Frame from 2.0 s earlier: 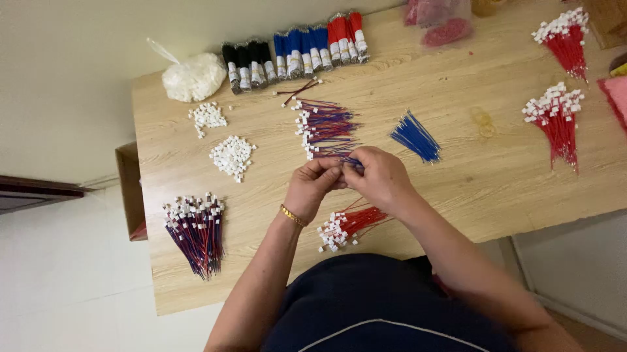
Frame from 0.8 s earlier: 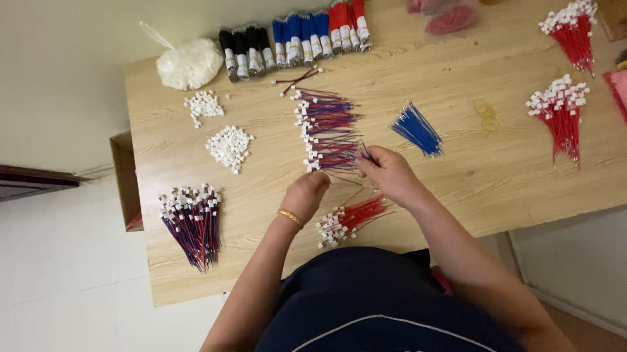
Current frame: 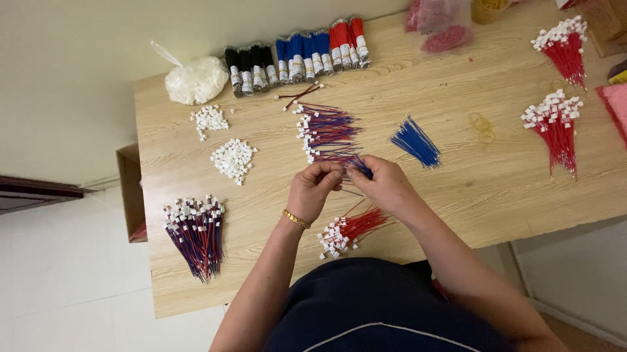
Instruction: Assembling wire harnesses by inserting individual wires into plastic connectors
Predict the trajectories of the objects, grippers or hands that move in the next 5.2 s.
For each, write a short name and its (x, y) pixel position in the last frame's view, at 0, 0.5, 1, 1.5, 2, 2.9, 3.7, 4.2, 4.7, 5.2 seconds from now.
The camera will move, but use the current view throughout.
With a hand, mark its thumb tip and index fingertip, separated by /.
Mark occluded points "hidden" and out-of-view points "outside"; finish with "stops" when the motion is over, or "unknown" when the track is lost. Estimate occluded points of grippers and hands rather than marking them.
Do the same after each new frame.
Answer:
small bunch of blue wires: (363, 169) (360, 165) (357, 165) (357, 165) (355, 155) (367, 165) (356, 172) (360, 168) (364, 166) (361, 170)
red wire with white connector: hidden hidden hidden hidden hidden (345, 207) (345, 180) (345, 181) (341, 174) (341, 173)
left hand: (340, 173)/(340, 168) (332, 171)/(334, 161) (333, 172)/(334, 160) (333, 172)/(333, 160) (333, 170)/(333, 159) (336, 207)/(335, 203) (341, 173)/(339, 170) (343, 174)/(340, 170) (334, 171)/(335, 162) (335, 172)/(336, 164)
right hand: (352, 172)/(352, 170) (349, 166)/(354, 165) (348, 168)/(354, 165) (349, 169)/(354, 164) (349, 158)/(357, 164) (359, 169)/(358, 165) (352, 175)/(351, 178) (350, 174)/(351, 173) (352, 172)/(354, 170) (349, 177)/(351, 177)

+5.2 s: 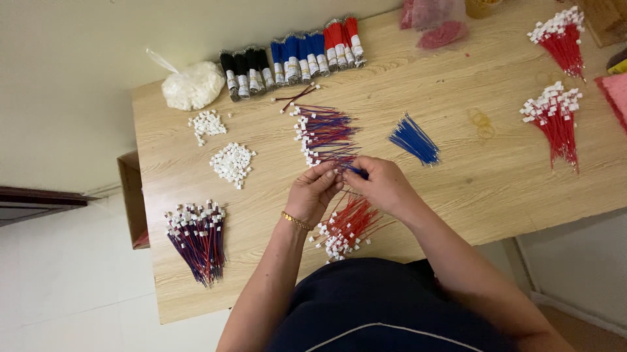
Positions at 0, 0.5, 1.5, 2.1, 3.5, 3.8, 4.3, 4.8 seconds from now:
pile of red and blue wire harnesses: (325, 135) (325, 135) (325, 135) (330, 133) (316, 126) stops
pile of red wires with white connectors: (344, 228) (344, 228) (344, 228) (346, 225) (336, 215) stops
small bunch of blue wires: (358, 171) (358, 171) (352, 201) hidden (360, 195) (352, 186) (350, 178) (344, 165)
red wire with white connector: (338, 174) (340, 174) (338, 188) hidden hidden hidden hidden hidden
red wire with white connector: hidden hidden hidden hidden (335, 193) (329, 188) (342, 165) (328, 172)
left hand: (333, 173)/(334, 165) (334, 175)/(334, 166) (324, 198)/(324, 190) (335, 174)/(342, 171) (323, 207)/(321, 202) (321, 199)/(320, 188) (327, 180)/(328, 175) (325, 179)/(325, 168)
right hand: (346, 179)/(348, 178) (349, 176)/(352, 174) (356, 214)/(348, 199) (369, 233)/(350, 207) (360, 198)/(355, 194) (353, 190)/(347, 185) (344, 184)/(339, 180) (338, 169)/(339, 167)

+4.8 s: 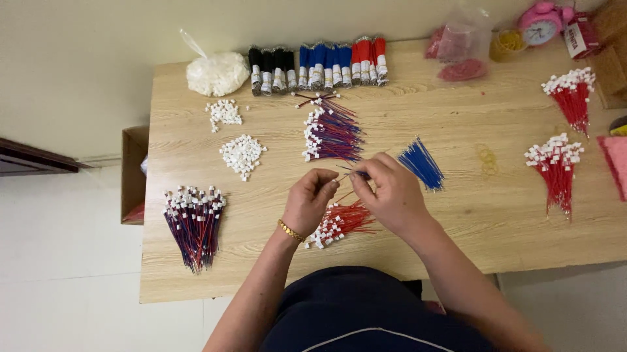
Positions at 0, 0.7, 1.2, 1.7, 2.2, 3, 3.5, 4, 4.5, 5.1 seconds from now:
small bunch of blue wires: (360, 174) (359, 178) (356, 178) (357, 175) (372, 161) (361, 181) (361, 185) (361, 185) (358, 184) (371, 174)
red wire with white connector: (342, 178) (340, 181) (340, 182) (345, 182) (338, 158) (343, 163) (343, 163) (343, 163) (343, 163) hidden
red wire with white connector: hidden hidden hidden hidden hidden (343, 196) (342, 196) (342, 194) (345, 187) (349, 177)
left hand: (335, 185)/(336, 175) (331, 183)/(335, 174) (332, 183)/(335, 174) (341, 183)/(344, 176) (326, 160)/(322, 146) (336, 207)/(335, 199) (335, 211)/(333, 206) (334, 203)/(334, 196) (335, 184)/(337, 182) (341, 173)/(346, 172)
right hand: (353, 177)/(355, 175) (347, 180)/(352, 183) (348, 181)/(353, 183) (349, 176)/(354, 178) (370, 168)/(369, 163) (362, 185)/(360, 181) (362, 189)/(360, 186) (364, 189)/(361, 187) (361, 186)/(356, 185) (358, 178)/(356, 175)

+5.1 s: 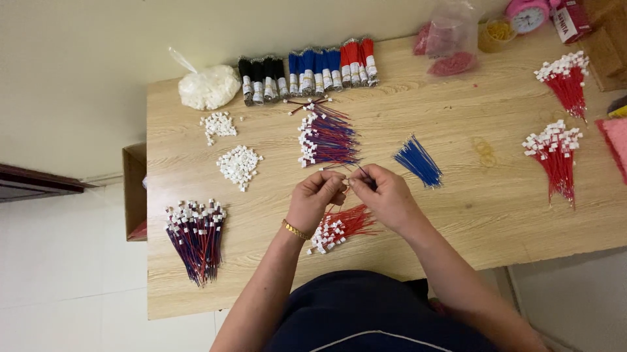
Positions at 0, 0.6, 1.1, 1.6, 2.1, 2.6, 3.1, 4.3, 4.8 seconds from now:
red wire with white connector: (344, 183) (341, 184) (341, 182) (343, 183) (351, 169) (340, 168) (340, 168) hidden hidden
red wire with white connector: hidden hidden hidden hidden hidden hidden (342, 209) (341, 186) (338, 191)
single blue wire: hidden hidden hidden hidden hidden (368, 173) (363, 179) (349, 185) (353, 174)
left hand: (337, 178)/(342, 177) (331, 174)/(336, 174) (335, 182)/(338, 173) (337, 184)/(340, 175) (328, 169)/(329, 161) (346, 233)/(329, 222) (342, 225)/(332, 221) (332, 181)/(334, 175) (333, 180)/(336, 172)
right hand: (353, 182)/(351, 179) (351, 179)/(353, 180) (353, 182)/(356, 186) (353, 182)/(358, 187) (374, 153)/(368, 157) (369, 176)/(368, 176) (364, 186)/(361, 180) (352, 189)/(352, 191) (352, 177)/(355, 174)

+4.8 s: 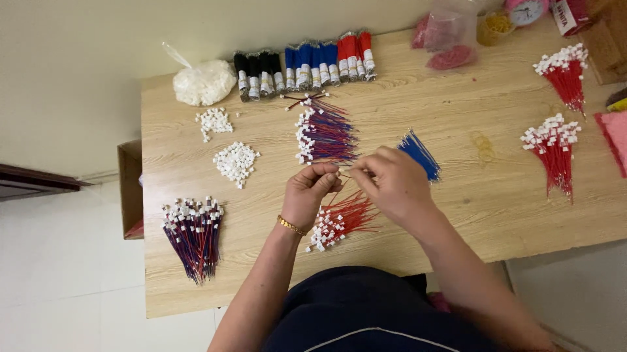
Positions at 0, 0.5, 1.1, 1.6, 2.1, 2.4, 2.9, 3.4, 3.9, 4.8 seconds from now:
red wire with white connector: (338, 187) (336, 181) (338, 180) (339, 181) (340, 179) (340, 179) (340, 179) (339, 179) (328, 161) (338, 164)
single blue wire: (353, 170) (350, 175) (349, 176) (350, 177) (351, 176) (352, 175) (350, 175) (345, 176) (330, 160) hidden
left hand: (333, 176)/(335, 168) (331, 176)/(334, 169) (332, 178)/(335, 171) (333, 177)/(336, 171) (334, 176)/(338, 170) (334, 176)/(337, 170) (334, 175)/(337, 168) (334, 179)/(336, 173) (309, 156)/(308, 149) (314, 192)/(314, 183)
right hand: (352, 173)/(355, 170) (349, 173)/(353, 177) (350, 177)/(355, 179) (348, 176)/(355, 179) (351, 176)/(356, 179) (351, 175)/(356, 176) (352, 175)/(356, 179) (345, 176)/(349, 178) (403, 166)/(410, 159) (410, 169)/(415, 170)

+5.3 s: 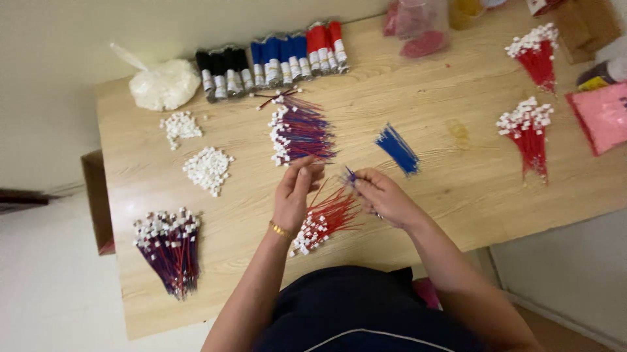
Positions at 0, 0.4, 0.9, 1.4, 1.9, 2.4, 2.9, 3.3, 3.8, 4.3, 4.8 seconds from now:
small bunch of blue wires: (356, 182) (328, 193) (353, 179) (351, 181) (353, 180) (358, 171) (341, 172) (339, 173) (329, 177) (378, 138) (349, 177)
red wire with white connector: hidden hidden hidden hidden (324, 201) (315, 193) (316, 183) (315, 182) (318, 181) (307, 165) (304, 170)
left hand: (305, 169)/(312, 157) (318, 163)/(342, 155) (311, 211)/(308, 202) (328, 218)/(319, 213) (325, 216)/(320, 213) (314, 185)/(314, 179) (312, 179)/(315, 171) (312, 179)/(316, 172) (314, 177)/(317, 170) (293, 166)/(292, 160) (295, 217)/(291, 210)
right hand: (358, 184)/(353, 181) (329, 196)/(327, 200) (344, 182)/(346, 182) (342, 186)/(343, 186) (345, 183)/(345, 184) (346, 177)/(347, 174) (332, 179)/(337, 174) (330, 178)/(334, 175) (323, 180)/(328, 174) (369, 141)/(365, 142) (342, 180)/(343, 175)

